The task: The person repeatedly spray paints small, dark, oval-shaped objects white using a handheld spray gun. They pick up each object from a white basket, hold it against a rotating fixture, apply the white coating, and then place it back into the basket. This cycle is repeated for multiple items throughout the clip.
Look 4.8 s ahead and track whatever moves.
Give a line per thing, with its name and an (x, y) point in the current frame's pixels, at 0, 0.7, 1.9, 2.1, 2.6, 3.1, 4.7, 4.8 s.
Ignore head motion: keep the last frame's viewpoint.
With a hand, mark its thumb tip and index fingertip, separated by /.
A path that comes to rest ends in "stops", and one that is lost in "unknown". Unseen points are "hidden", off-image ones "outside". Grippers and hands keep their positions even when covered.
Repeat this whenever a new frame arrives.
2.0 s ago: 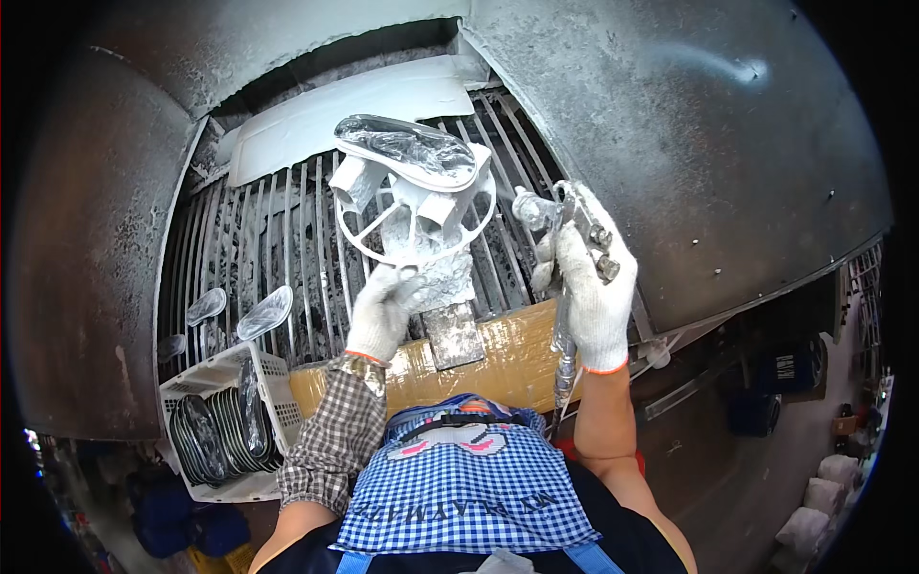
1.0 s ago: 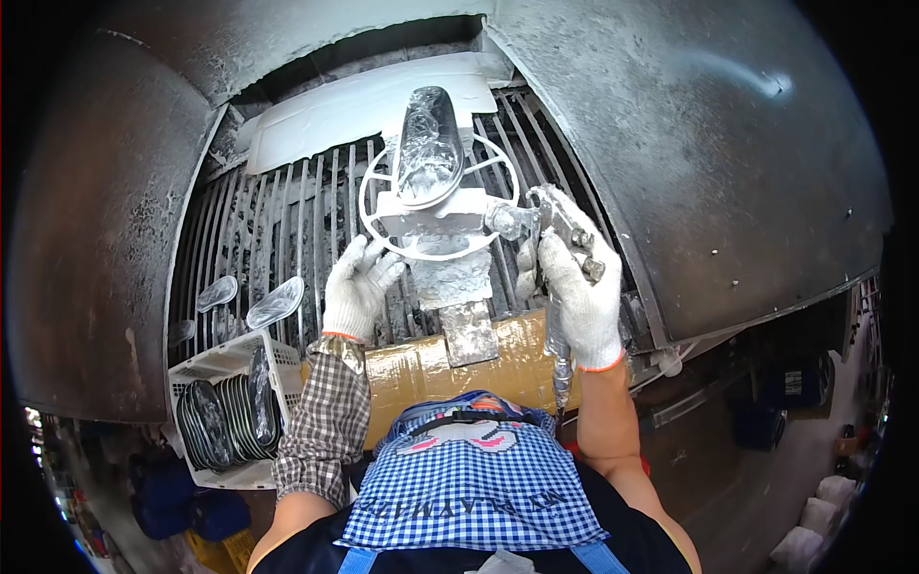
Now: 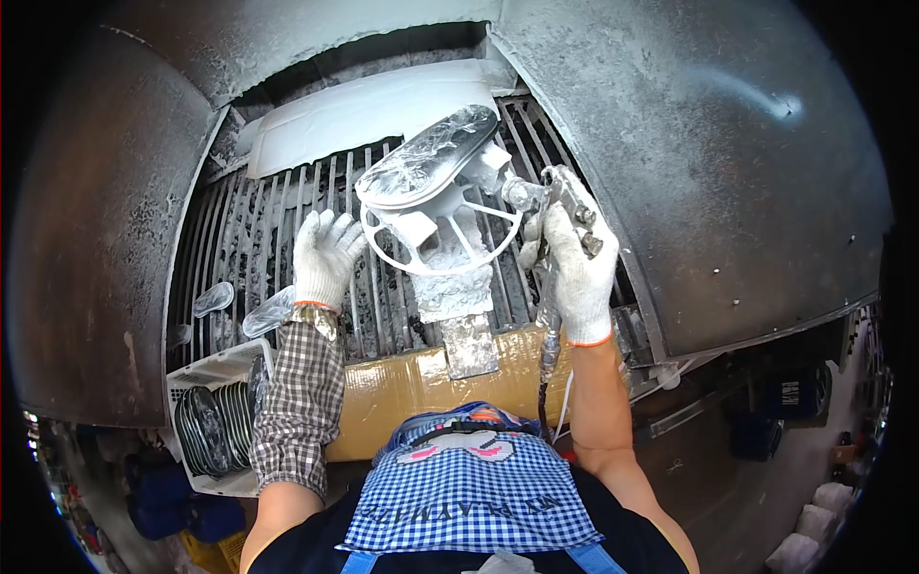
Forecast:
metal spray gun: (557, 205) (569, 214) (604, 242) (604, 248) (591, 270) (587, 270) (511, 280) (524, 285)
left hand: (310, 214)/(333, 211) (380, 269)/(400, 270) (346, 261)/(377, 256) (332, 257)/(360, 250) (397, 268)/(425, 262) (353, 263)/(388, 252) (367, 268)/(394, 259) (375, 273)/(394, 269)
right hand: (548, 211)/(551, 178) (559, 223)/(570, 184) (593, 253)/(601, 209) (596, 259)/(601, 219) (591, 279)/(596, 235) (580, 285)/(581, 237) (489, 299)/(496, 244) (510, 304)/(521, 252)

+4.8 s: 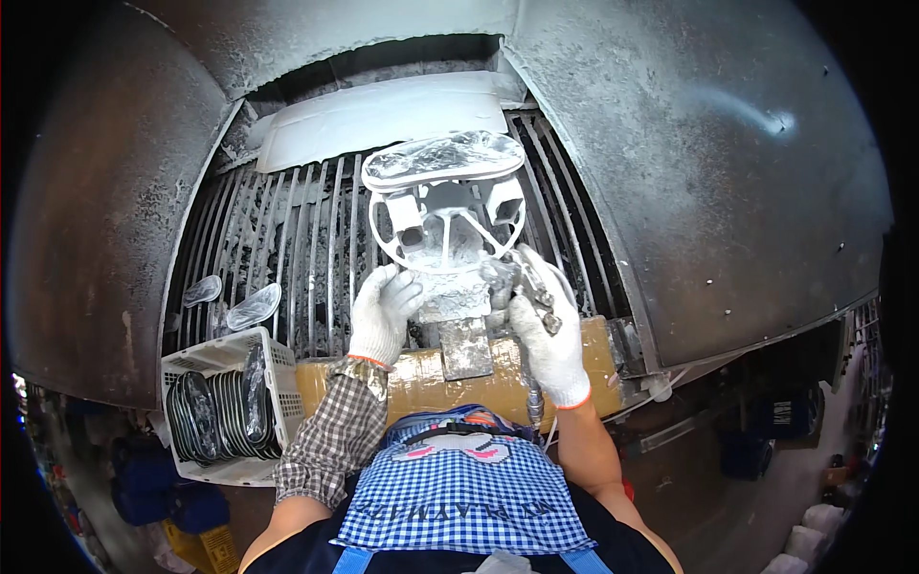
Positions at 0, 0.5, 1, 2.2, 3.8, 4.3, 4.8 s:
metal spray gun: (526, 284) (560, 340) (549, 355) (523, 359) (529, 352) (515, 359) (504, 351)
film-wrapped shoe sole: (442, 159) (442, 159) (416, 158) (312, 286) stops
film-wrapped shoe sole: (254, 392) (254, 392) (254, 392) (254, 392) (223, 377) (423, 331) (477, 319)
left hand: (381, 269)/(398, 266) (451, 178)/(455, 182) (416, 160)/(427, 152) (354, 304)/(363, 305) (207, 414)/(202, 397) (383, 348)/(401, 338) (434, 334)/(454, 323)
right hand: (511, 300)/(524, 253) (542, 357)/(567, 313) (531, 370)/(541, 342) (512, 374)/(515, 360) (519, 365)/(535, 331) (506, 375)/(517, 325) (494, 369)/(503, 313)

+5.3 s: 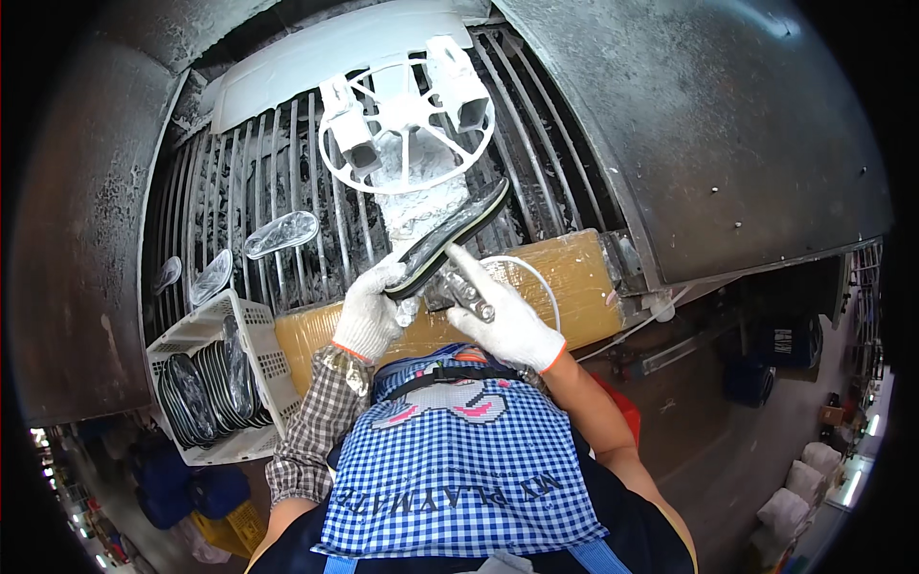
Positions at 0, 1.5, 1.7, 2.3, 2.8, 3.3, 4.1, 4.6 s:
metal spray gun: (459, 291) (458, 309) (500, 286) (529, 285) (529, 284) (538, 235) (436, 138) (484, 128)
film-wrapped shoe sole: (448, 238) (472, 216) (462, 156) (397, 64) (398, 68) stops
left hand: (399, 265)/(422, 245) (422, 231)/(429, 197) (383, 162)/(374, 130) (321, 66)/(324, 55) (324, 75)/(325, 71) (296, 131)/(288, 128) (382, 201)/(396, 179) (392, 197)/(406, 180)
right hand: (456, 314)/(454, 243) (457, 337)/(446, 283) (486, 308)/(489, 262) (512, 294)/(521, 257) (514, 295)/(523, 256) (525, 251)/(532, 206) (425, 162)/(432, 106) (469, 147)/(480, 101)

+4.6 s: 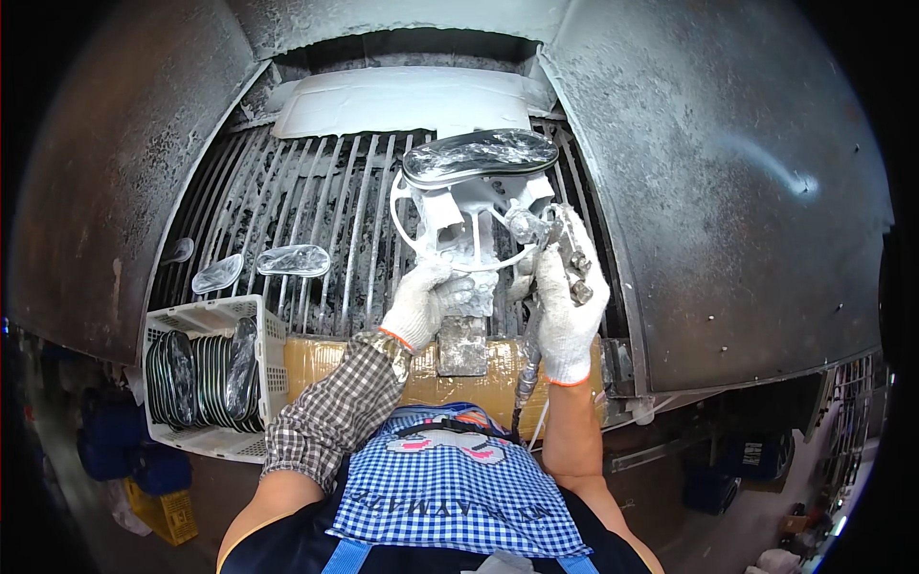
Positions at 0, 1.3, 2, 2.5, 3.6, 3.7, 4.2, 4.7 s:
metal spray gun: (553, 243) (589, 248) (607, 260) (644, 272) (622, 278) (615, 280) (590, 265) (584, 243)
left hand: (445, 267)/(458, 255) (431, 264)/(446, 254) (402, 257)/(417, 244) (388, 248)/(399, 237) (395, 252)/(413, 240) (390, 247)/(408, 236) (356, 215)/(380, 221) (344, 193)/(367, 195)
right hand: (541, 256)/(554, 218) (581, 258)/(592, 222) (599, 267)/(611, 234) (639, 276)/(648, 245) (623, 286)/(626, 248) (618, 287)/(621, 248) (586, 278)/(587, 239) (580, 250)/(582, 218)

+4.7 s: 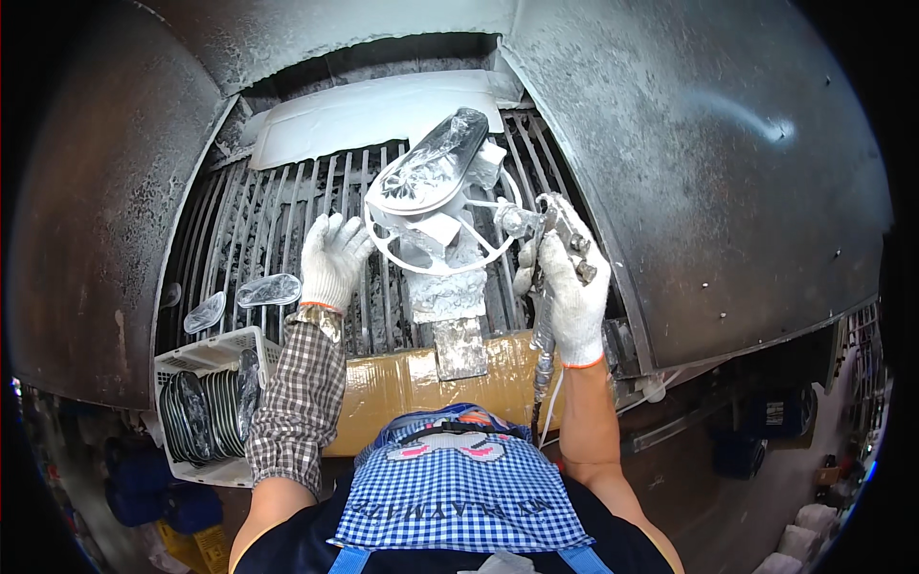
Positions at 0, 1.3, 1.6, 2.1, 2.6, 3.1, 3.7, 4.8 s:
metal spray gun: (551, 230) (541, 231) (557, 229) (605, 236) (612, 247) (603, 269) (570, 263) (525, 243)
film-wrapped shoe sole: (429, 162) (435, 157) (439, 157) (445, 155) (448, 155) (449, 158) (444, 160) (442, 161)
left hand: (319, 217)/(343, 215) (370, 259)/(404, 255) (355, 255)/(392, 252) (336, 252)/(370, 249) (389, 258)/(424, 259) (350, 255)/(386, 252) (347, 261)/(377, 261) (352, 258)/(385, 251)
right hand: (547, 237)/(547, 204) (538, 241)/(543, 202) (550, 238)/(556, 202) (601, 241)/(608, 209) (606, 259)/(615, 223) (602, 280)/(606, 240) (563, 277)/(561, 236) (509, 260)/(524, 209)

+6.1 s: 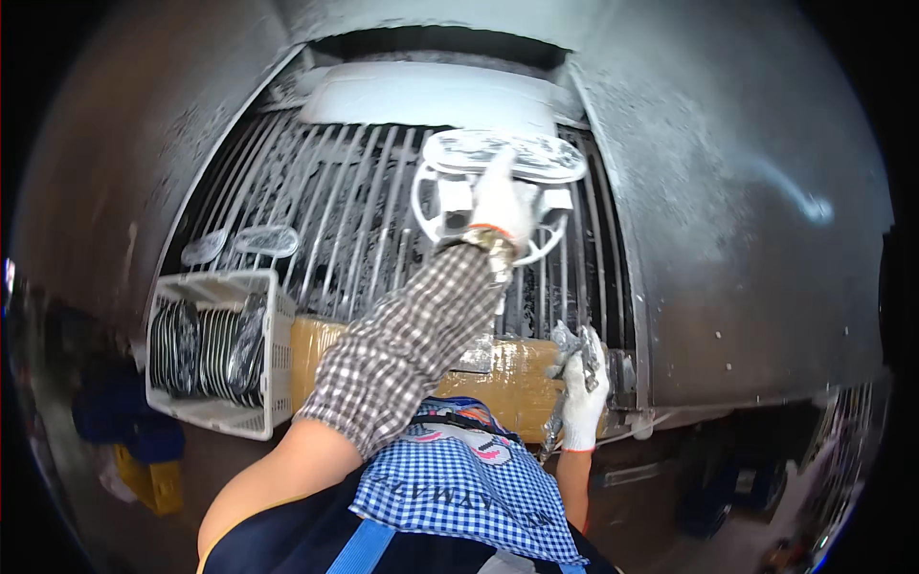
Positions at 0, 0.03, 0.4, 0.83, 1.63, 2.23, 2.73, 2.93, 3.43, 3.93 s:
metal spray gun: (579, 353) (577, 352) (563, 363) (545, 351) (540, 352) (528, 342) (535, 342) (544, 347) (512, 353) (505, 348)
film-wrapped shoe sole: (504, 155) (502, 154) (386, 169) (367, 294) (349, 251) stops
film-wrapped shoe sole: (247, 342) (247, 342) (247, 342) (247, 342) (247, 342) (250, 344) (240, 339) (216, 336) (417, 315) (481, 310)
left hand: (530, 172)/(508, 153) (533, 170)/(513, 151) (389, 171)/(400, 158) (365, 295)/(370, 287) (367, 313)/(364, 304) (256, 390)/(220, 372) (226, 365)/(227, 362) (194, 358)/(189, 350) (382, 339)/(381, 310) (434, 332)/(460, 310)
right hand: (574, 354)/(586, 328) (574, 357)/(587, 330) (554, 367)/(569, 344) (537, 356)/(549, 333) (530, 357)/(543, 331) (517, 349)/(525, 325) (530, 348)/(539, 324) (536, 352)/(553, 323) (498, 364)/(518, 324) (490, 363)/(514, 309)

